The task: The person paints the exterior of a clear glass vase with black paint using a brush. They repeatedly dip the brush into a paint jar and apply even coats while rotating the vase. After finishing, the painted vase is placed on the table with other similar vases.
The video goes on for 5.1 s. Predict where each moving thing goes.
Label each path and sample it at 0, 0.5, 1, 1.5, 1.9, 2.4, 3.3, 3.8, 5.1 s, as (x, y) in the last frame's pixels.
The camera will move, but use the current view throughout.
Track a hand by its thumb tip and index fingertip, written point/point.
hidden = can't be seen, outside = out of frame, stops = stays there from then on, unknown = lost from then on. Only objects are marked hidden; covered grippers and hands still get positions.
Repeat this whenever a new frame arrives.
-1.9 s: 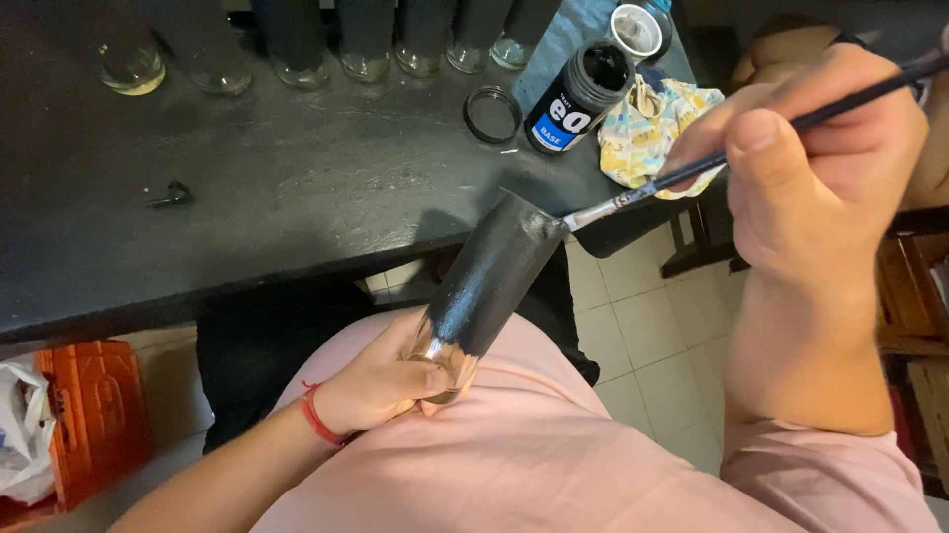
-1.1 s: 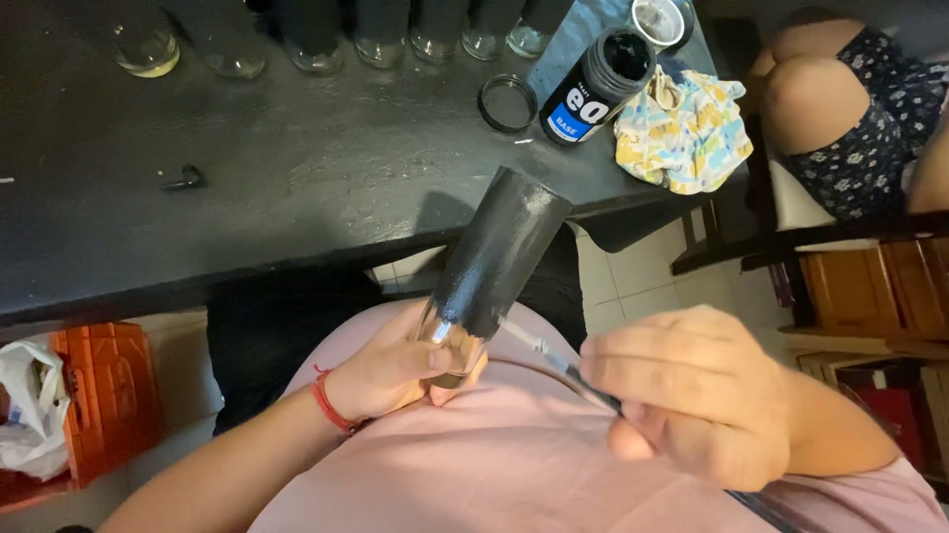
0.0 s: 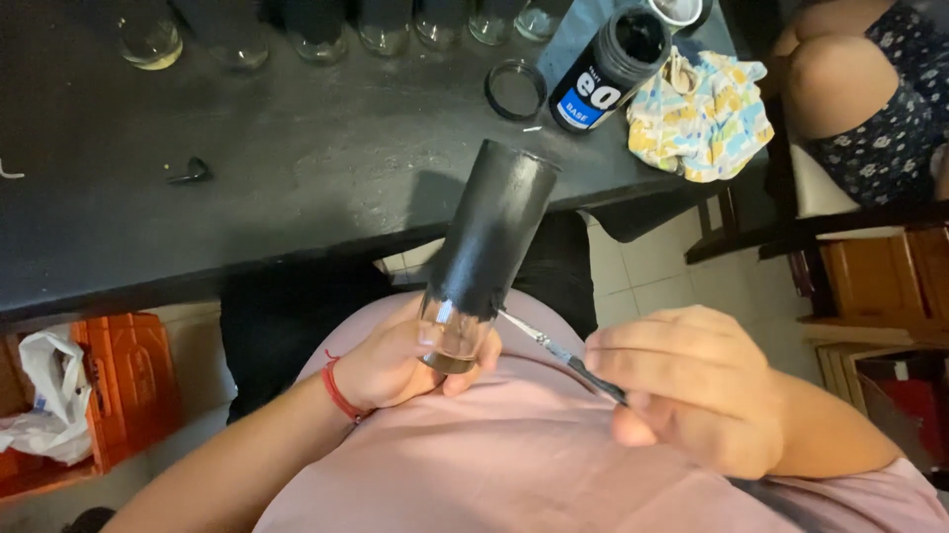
black-painted glass vase: (488, 253) (476, 252) (481, 269) (481, 272) (465, 264) (482, 266) (477, 233) (473, 236) (486, 256)
black-handled paintbrush: (623, 398) (674, 319) outside (691, 12) outside (934, 71) (664, 308) (652, 348) (675, 363)
left hand: (454, 343)/(485, 337) (465, 350)/(484, 339) (476, 385)/(491, 320) (474, 380)/(491, 309) (470, 379)/(485, 311) (440, 364)/(498, 323) (459, 332)/(472, 350) (459, 338)/(443, 359) (466, 360)/(455, 370)
right hand: (627, 437)/(678, 413) (699, 366)/(701, 350) outside (648, 35)/(660, 48) outside outside (643, 321)/(659, 291) (622, 362)/(602, 313) (651, 380)/(632, 327)

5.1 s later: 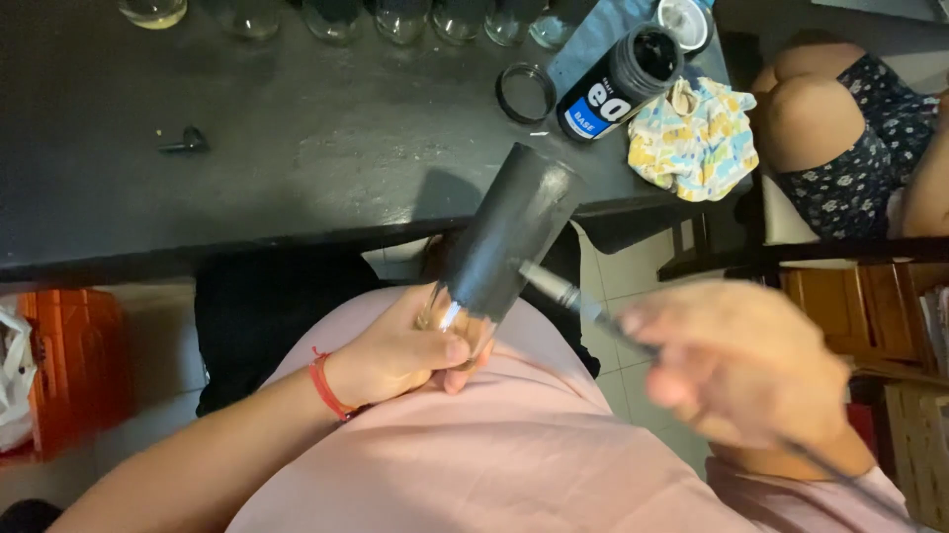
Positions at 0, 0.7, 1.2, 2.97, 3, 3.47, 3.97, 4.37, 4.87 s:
black-painted glass vase: (500, 253) (505, 258) (500, 247) (486, 253) (486, 253) (478, 241) (489, 224) (484, 222) (491, 226)
black-handled paintbrush: (682, 370) (650, 394) (671, 363) (737, 21) (730, 32) (913, 90) (704, 284) (639, 359) (669, 319)
left hand: (475, 355)/(459, 365) (458, 351)/(454, 354) (455, 341)/(462, 338) (465, 344)/(484, 327) (463, 344)/(485, 325) (435, 314)/(487, 318) (443, 304)/(489, 320) (436, 306)/(491, 316) (451, 320)/(495, 321)
right hand: (657, 385)/(643, 333) (639, 424)/(645, 386) (680, 401)/(699, 400) (703, 22)/(718, 39) (720, 14)/(730, 33) outside (709, 298)/(723, 272) (629, 360)/(633, 343) (661, 331)/(663, 310)

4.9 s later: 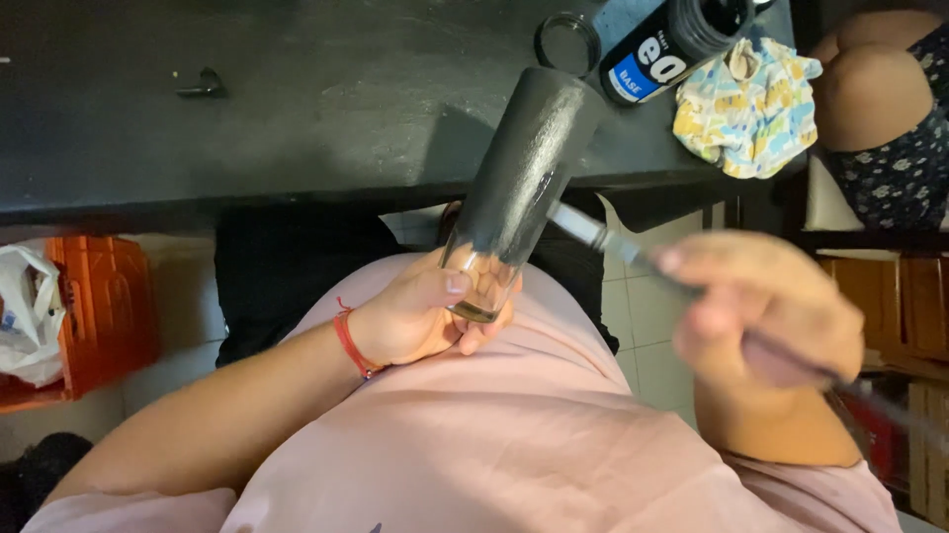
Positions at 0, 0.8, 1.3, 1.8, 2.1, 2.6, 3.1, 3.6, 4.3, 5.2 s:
black-painted glass vase: (520, 192) (522, 196) (520, 218) (521, 223) (529, 232) (530, 231) (525, 206) (520, 196) (509, 205) (513, 222)
black-handled paintbrush: (712, 306) (686, 351) (727, 337) (738, 324) (769, 305) (709, 376) (729, 330) (721, 308) (735, 274) (705, 334)
left hand: (471, 291)/(517, 295) (479, 294)/(516, 297) (460, 312)/(497, 317) (446, 305)/(504, 321) (466, 326)/(511, 321) (470, 324)/(510, 319) (443, 284)/(505, 313) (447, 284)/(507, 303) (428, 275)/(496, 304) (421, 284)/(479, 327)
right hand: (702, 319)/(705, 296) (682, 356)/(673, 323) (718, 341)/(731, 320) (715, 344)/(746, 329) (748, 332)/(775, 313) (706, 377)/(699, 333) (705, 381)/(787, 373) (703, 336)/(724, 319) (722, 288)/(743, 278) (708, 333)/(730, 321)

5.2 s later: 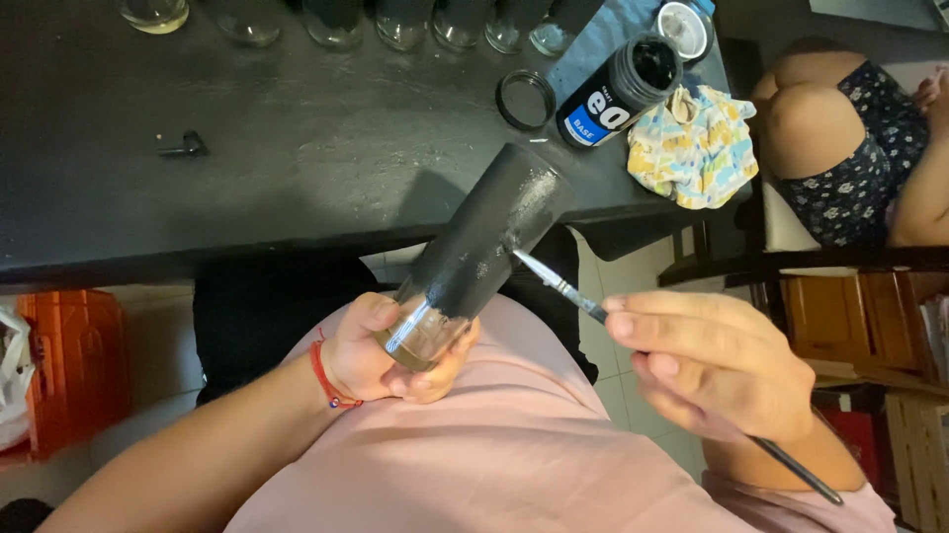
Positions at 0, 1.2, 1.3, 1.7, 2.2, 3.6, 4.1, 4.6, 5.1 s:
black-painted glass vase: (476, 256) (469, 273) (462, 266) (492, 287) (477, 269) (479, 266) (481, 267) (469, 254) (480, 243)
black-handled paintbrush: (652, 349) (783, 48) (735, 41) (708, 33) (744, 31) (694, 32) (702, 37) (884, 111) (660, 227)
left hand: (391, 318)/(451, 356) (391, 335)/(470, 334) (389, 330)/(461, 351) (455, 379)/(493, 361) (457, 373)/(489, 344) (451, 366)/(482, 340) (455, 369)/(481, 345) (430, 337)/(478, 347) (419, 335)/(483, 338)
right hand: (659, 349)/(667, 335) (749, 36)/(758, 44) (704, 28)/(716, 34) (666, 42)/(677, 49) outside/(767, 33) (662, 38)/(689, 70) (685, 28)/(713, 56) (928, 83)/(883, 116) (700, 231)/(705, 234)

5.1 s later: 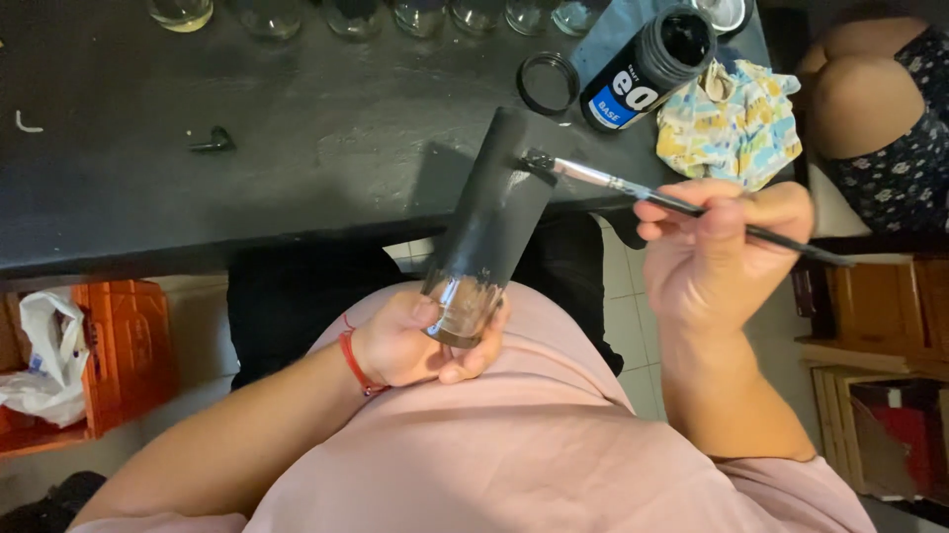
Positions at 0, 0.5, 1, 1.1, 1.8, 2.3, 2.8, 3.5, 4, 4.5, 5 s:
black-painted glass vase: (492, 227) (490, 229) (499, 238) (499, 238) (501, 239) (501, 227) (500, 237) (503, 257) (502, 264) (501, 260) (501, 252)
black-handled paintbrush: (682, 207) (647, 239) (686, 286) (696, 313) (683, 305) (658, 368) (728, 271) (746, 290) (707, 375) (729, 335) (704, 348)
left hand: (431, 319)/(496, 323) (421, 319)/(495, 331) (433, 336)/(490, 340) (437, 342)/(493, 341) (444, 346)/(494, 338) (449, 333)/(493, 331) (447, 344)/(470, 341) (458, 363)/(493, 350) (463, 372)/(448, 365) (426, 349)/(487, 349) (422, 334)/(483, 346)
right hand: (725, 210)/(731, 213) (661, 256)/(689, 258) (705, 330)/(718, 290) (716, 346)/(720, 301) (725, 325)/(729, 321) (683, 366)/(712, 340) (730, 293)/(739, 303) (742, 309)/(795, 303) (708, 375)/(744, 352) (723, 354)/(771, 342) (696, 368)/(754, 352)

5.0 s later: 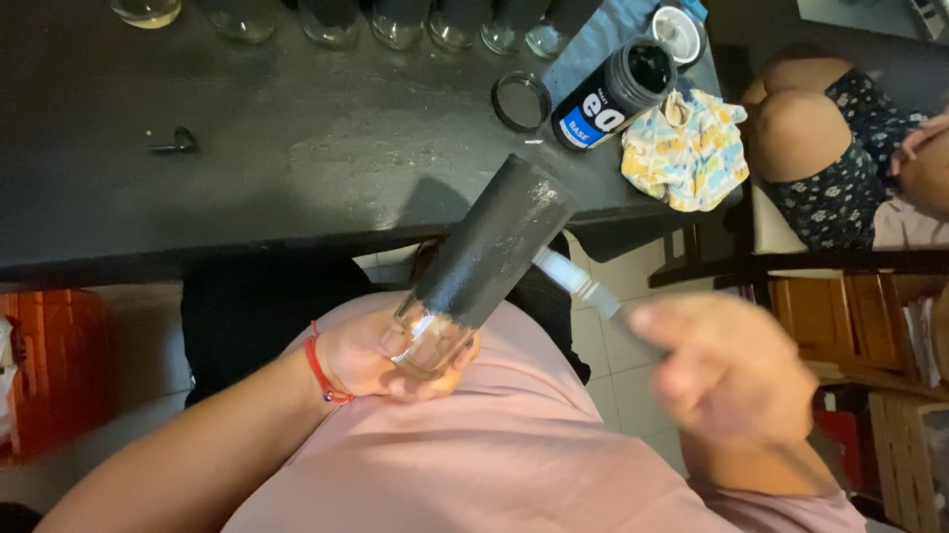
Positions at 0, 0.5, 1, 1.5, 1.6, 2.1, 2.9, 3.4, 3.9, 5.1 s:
black-painted glass vase: (480, 266) (483, 250) (483, 238) (484, 244) (484, 235) (478, 226) (493, 247) (493, 254) (490, 267) (498, 285)
black-handled paintbrush: (675, 360) (631, 375) (630, 360) (615, 397) (642, 349) (621, 357) (641, 374) (713, 307) (738, 311) (748, 332)
left hand: (401, 349)/(461, 360) (413, 337)/(471, 348) (406, 328)/(470, 340) (422, 337)/(471, 347) (426, 336)/(470, 345) (449, 338)/(472, 335) (437, 341)/(470, 339) (423, 338)/(473, 339) (415, 349)/(465, 356) (442, 387)/(458, 361)
right hand: (667, 379)/(722, 363) (635, 393)/(616, 354) (628, 376)/(630, 349) (623, 396)/(619, 369) (630, 375)/(628, 347) (616, 378)/(679, 374) (652, 379)/(702, 366) (707, 323)/(707, 321) (720, 325)/(748, 315) (742, 332)/(774, 326)

